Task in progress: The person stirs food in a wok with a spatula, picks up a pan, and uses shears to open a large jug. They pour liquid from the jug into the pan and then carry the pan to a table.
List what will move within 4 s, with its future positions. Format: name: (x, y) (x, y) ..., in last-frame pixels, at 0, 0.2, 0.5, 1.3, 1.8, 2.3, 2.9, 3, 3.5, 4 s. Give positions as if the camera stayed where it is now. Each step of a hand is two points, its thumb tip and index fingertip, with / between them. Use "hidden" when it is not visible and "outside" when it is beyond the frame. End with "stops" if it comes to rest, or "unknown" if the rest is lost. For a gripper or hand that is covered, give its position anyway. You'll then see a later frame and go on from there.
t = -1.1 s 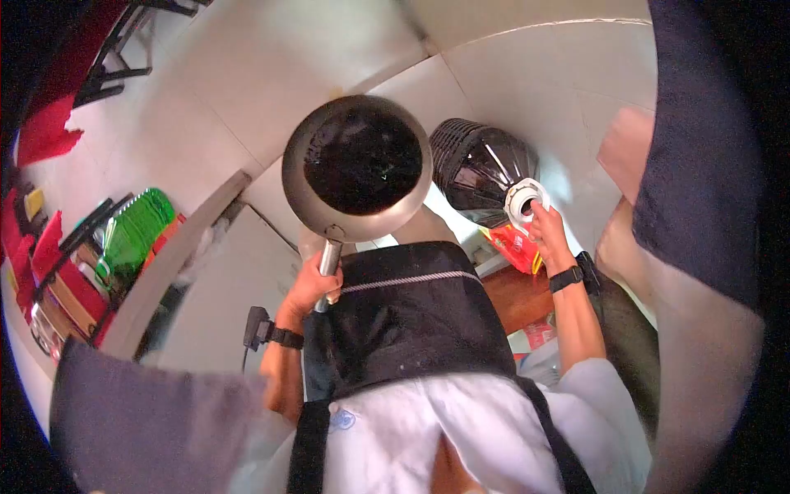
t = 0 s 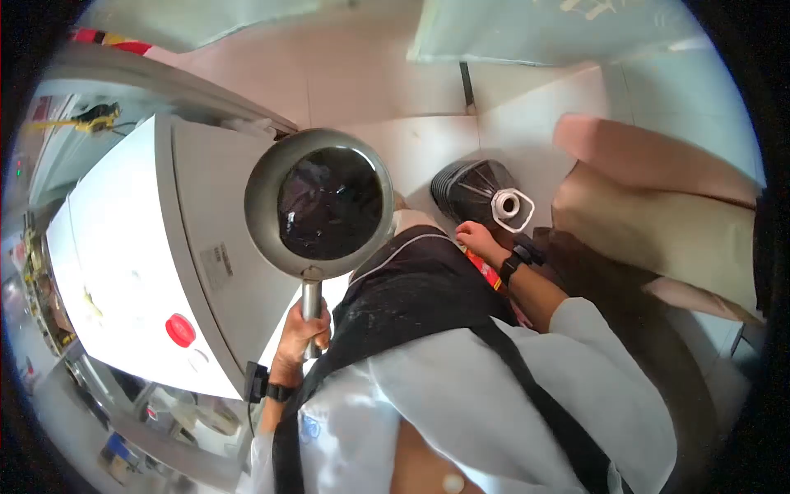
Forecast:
steel frying pan: (318, 204) (301, 235) (181, 275) (142, 342) (138, 347) (136, 346) stops
red jug cap: (180, 330) (180, 330) (180, 330) (192, 330) (534, 275) (547, 238) (541, 231) (539, 235) hidden hidden
left hand: (332, 320)/(326, 306) (343, 385)/(336, 365) (254, 419)/(250, 393) (183, 406)/(183, 392) (179, 403)/(184, 387) (238, 438)/(244, 434) (288, 416)/(293, 415) (295, 410)/(299, 409) (257, 420)/(255, 416) (176, 408)/(180, 401)
right hand: (464, 235)/(464, 230) (462, 225)/(458, 221) (345, 187)/(340, 186) (202, 346)/(182, 326) (531, 277)/(544, 263) (544, 246)/(555, 230) (534, 233)/(552, 222) (533, 231)/(551, 222) (525, 207)/(535, 200) (241, 413)/(221, 408)

